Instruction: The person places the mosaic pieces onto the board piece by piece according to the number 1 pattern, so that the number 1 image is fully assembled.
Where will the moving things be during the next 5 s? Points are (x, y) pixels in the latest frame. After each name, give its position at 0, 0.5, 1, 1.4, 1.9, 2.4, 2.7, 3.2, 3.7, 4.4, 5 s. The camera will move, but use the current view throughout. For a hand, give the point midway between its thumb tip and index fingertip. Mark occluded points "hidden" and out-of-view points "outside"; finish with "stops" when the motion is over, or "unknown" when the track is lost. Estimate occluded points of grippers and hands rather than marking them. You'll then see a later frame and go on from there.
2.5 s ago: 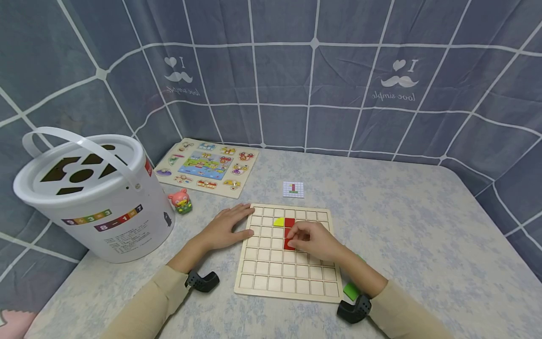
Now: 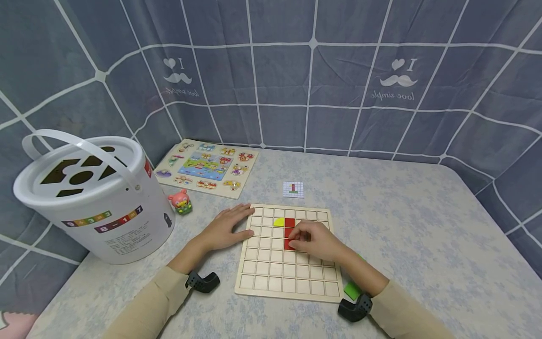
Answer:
green square mosaic tile: hidden hidden hidden (344, 252) (344, 252) (344, 251) (344, 252) (347, 251) (347, 251) (345, 245) (330, 249)
right hand: (287, 244) (293, 241) (310, 237) (324, 236) (337, 241) (339, 249) (341, 251) (343, 252) (344, 251) (342, 245) (329, 249)

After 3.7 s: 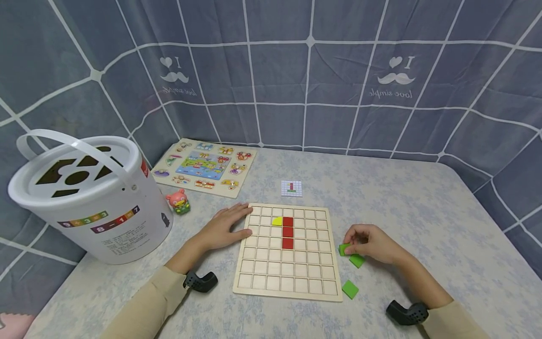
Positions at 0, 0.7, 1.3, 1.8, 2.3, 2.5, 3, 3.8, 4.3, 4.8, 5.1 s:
green square mosaic tile: (346, 250) (343, 244) (329, 247) (313, 247) (299, 246) (293, 246) (281, 245) (274, 254) stops
right hand: (342, 249) (340, 243) (327, 248) (310, 248) (295, 247) (290, 247) (279, 246) (272, 254) stops

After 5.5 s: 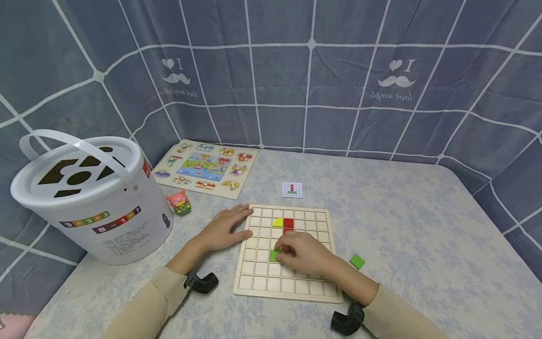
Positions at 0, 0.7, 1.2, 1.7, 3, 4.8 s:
right hand: (273, 256) (292, 252) (310, 250) (327, 248) (352, 264) (350, 253)

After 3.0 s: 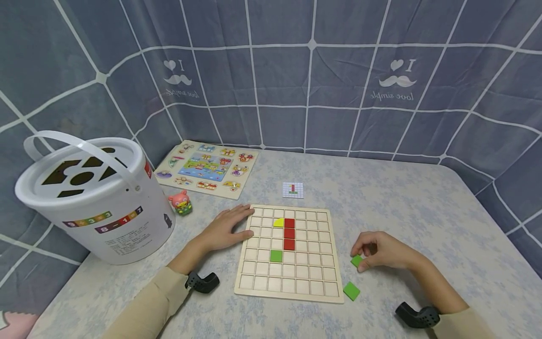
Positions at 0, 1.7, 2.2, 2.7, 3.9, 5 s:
green square mosaic tile: (358, 262) (358, 258) (352, 257) (340, 254) (310, 250) (290, 256)
right hand: (352, 264) (351, 253) (346, 253) (334, 250) (303, 246) (283, 254)

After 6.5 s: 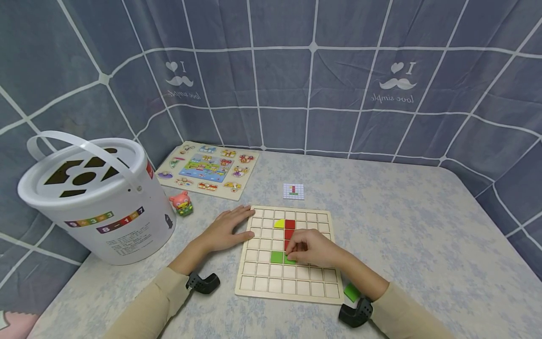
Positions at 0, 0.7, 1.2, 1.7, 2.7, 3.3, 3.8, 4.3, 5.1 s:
green square mosaic tile: (351, 293) (351, 293) (351, 293) (351, 293) (351, 293) (352, 293) (352, 292) (348, 292) (329, 270)
right hand: (284, 259) (291, 258) (307, 256) (322, 260) (345, 288) (350, 294) (351, 295) (348, 289) (330, 268)

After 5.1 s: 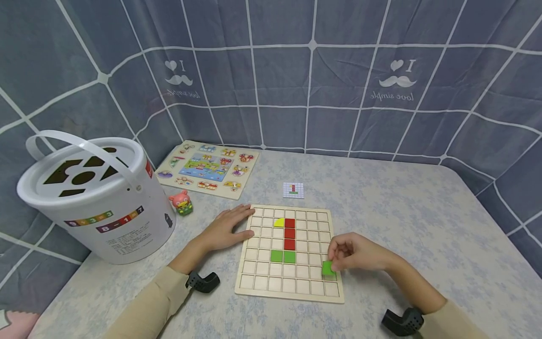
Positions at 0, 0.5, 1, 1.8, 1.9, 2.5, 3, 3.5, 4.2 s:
green square mosaic tile: (329, 268) (320, 259) (314, 254) (302, 257) stops
right hand: (330, 267) (320, 257) (312, 252) (301, 257) (301, 258) (301, 259) (301, 259) (301, 257) (317, 234)

